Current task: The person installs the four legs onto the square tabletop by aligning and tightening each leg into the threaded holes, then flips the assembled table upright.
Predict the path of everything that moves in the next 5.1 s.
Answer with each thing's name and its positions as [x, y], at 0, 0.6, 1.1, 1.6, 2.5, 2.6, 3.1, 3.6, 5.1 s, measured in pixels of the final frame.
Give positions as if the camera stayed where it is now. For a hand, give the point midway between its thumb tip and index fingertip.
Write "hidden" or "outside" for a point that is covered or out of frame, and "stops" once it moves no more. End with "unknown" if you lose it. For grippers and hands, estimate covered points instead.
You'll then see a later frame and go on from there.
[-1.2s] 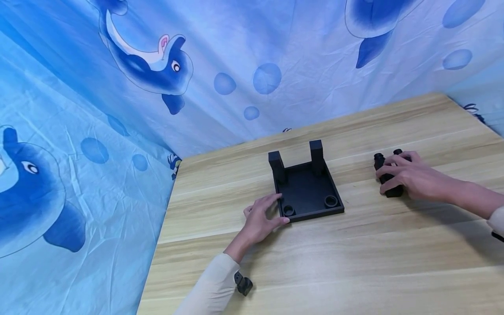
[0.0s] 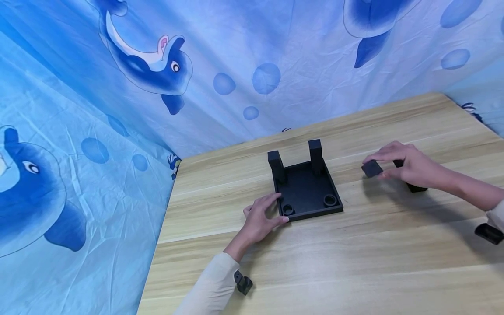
black threaded table leg: [373, 169] [365, 169] [353, 171] [341, 178] [332, 188] stops
right hand: [371, 170] [366, 163] [352, 164] [340, 169] [328, 181] [329, 181] [322, 184] stops

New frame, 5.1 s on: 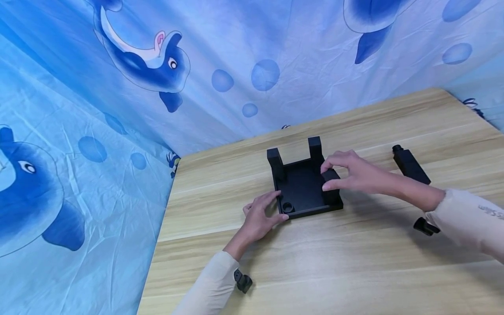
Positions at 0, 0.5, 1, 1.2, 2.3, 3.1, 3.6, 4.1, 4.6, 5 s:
right hand: [320, 182] [321, 174] [325, 183] [327, 182] [326, 182] [328, 183] [323, 179] [324, 180] [325, 178] [353, 172]

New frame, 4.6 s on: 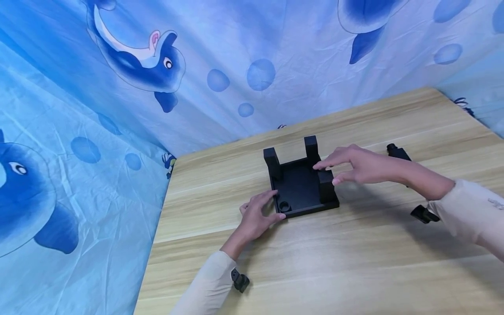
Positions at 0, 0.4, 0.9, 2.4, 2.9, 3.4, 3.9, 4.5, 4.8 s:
black threaded table leg: [404, 164] [404, 164] [404, 164] [405, 165] [405, 166] [400, 168] [394, 155] [378, 151] [364, 151]
right hand: [321, 177] [349, 171] [362, 169] [415, 181] [413, 180] [401, 171] [392, 143] [379, 135] [365, 137]

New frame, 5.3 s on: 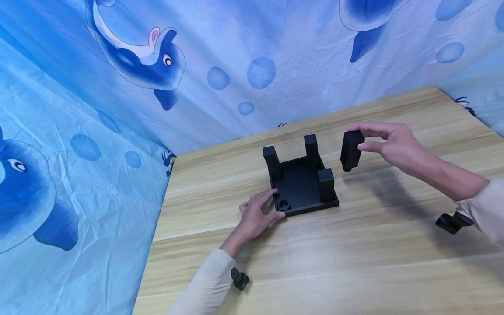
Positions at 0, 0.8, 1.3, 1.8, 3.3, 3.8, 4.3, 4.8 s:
black threaded table leg: [351, 151] [307, 161] [282, 185] [278, 195] stops
right hand: [352, 136] [303, 149] [278, 175] [270, 189] [269, 192] [267, 190] [268, 187] [272, 191]

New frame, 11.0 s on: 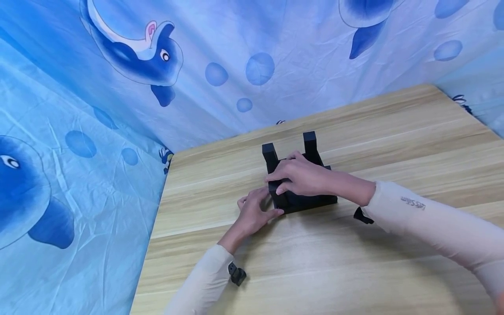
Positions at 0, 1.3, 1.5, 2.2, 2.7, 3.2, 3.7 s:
left hand: [278, 198] [263, 184] [268, 186] [267, 186] [266, 184] [263, 183] [260, 186]
right hand: [268, 187] [325, 171] [333, 181] [334, 173] [329, 168] [324, 167] [337, 172]

